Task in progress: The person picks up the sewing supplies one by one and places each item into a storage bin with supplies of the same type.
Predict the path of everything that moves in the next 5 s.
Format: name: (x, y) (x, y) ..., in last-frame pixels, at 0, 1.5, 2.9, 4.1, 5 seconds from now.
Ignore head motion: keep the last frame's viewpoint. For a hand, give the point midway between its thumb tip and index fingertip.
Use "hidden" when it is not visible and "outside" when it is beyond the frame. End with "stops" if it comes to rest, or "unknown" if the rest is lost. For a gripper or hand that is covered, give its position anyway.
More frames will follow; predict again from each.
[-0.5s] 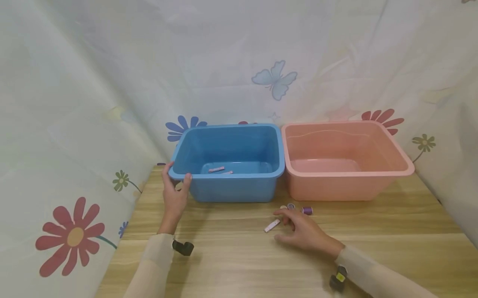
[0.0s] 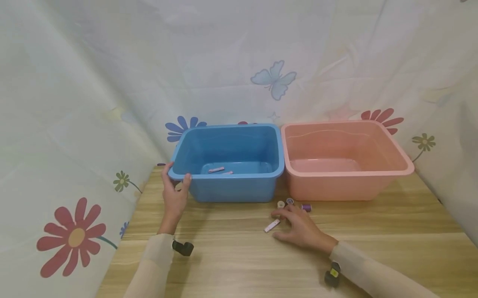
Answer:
pink sewing clip: (272, 225) (274, 227) (269, 213) (252, 163) (239, 140)
right hand: (267, 223) (271, 225) (267, 211) (251, 163) (237, 141)

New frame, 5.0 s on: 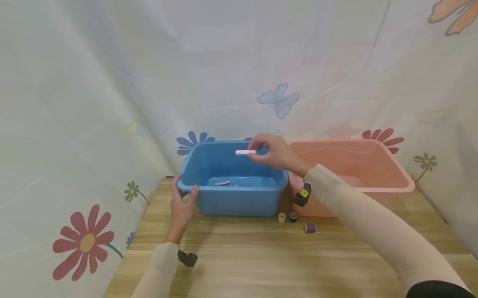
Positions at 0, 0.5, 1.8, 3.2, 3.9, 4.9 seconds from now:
pink sewing clip: (246, 152) (240, 146) (225, 149) (228, 157) (230, 163) hidden
right hand: (243, 154) (238, 148) (223, 150) (226, 157) (229, 163) (228, 162)

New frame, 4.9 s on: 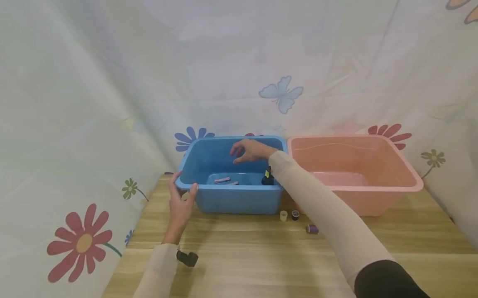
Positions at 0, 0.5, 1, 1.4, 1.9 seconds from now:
right hand: (228, 160) (229, 158) (231, 154) (232, 146) (234, 134)

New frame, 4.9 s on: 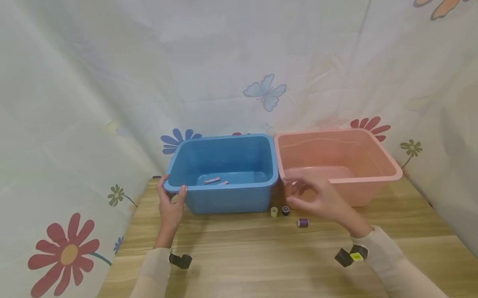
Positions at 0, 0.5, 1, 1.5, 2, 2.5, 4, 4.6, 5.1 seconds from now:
right hand: (280, 189) (283, 204) (287, 213) (282, 212) (278, 211) (279, 212) (281, 211) (284, 211) (286, 211)

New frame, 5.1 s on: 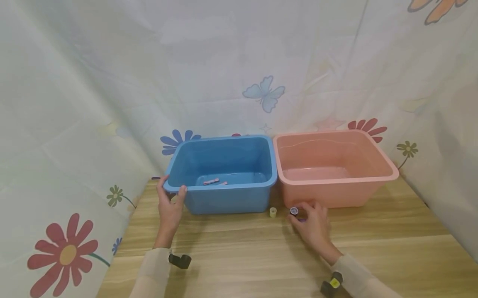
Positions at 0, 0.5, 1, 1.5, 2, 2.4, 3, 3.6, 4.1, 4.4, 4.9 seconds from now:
black thread spool: (294, 212) (297, 210) (300, 207) (302, 203) (304, 196) (308, 188) (314, 170) (316, 153) (315, 145) (314, 141) (312, 138)
right hand: (285, 211) (289, 209) (292, 206) (294, 204) (295, 197) (298, 189) (305, 173) (308, 157) (307, 149) (304, 145) (303, 143)

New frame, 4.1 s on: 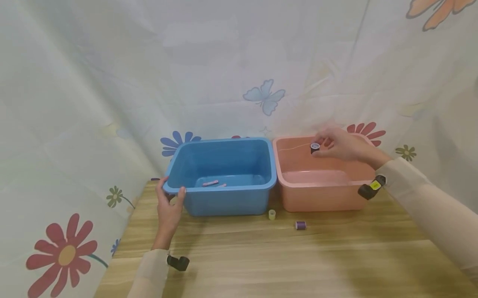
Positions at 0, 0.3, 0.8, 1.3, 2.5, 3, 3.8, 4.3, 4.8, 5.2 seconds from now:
black thread spool: (314, 148) (313, 143) (311, 141) (309, 140) (302, 172) stops

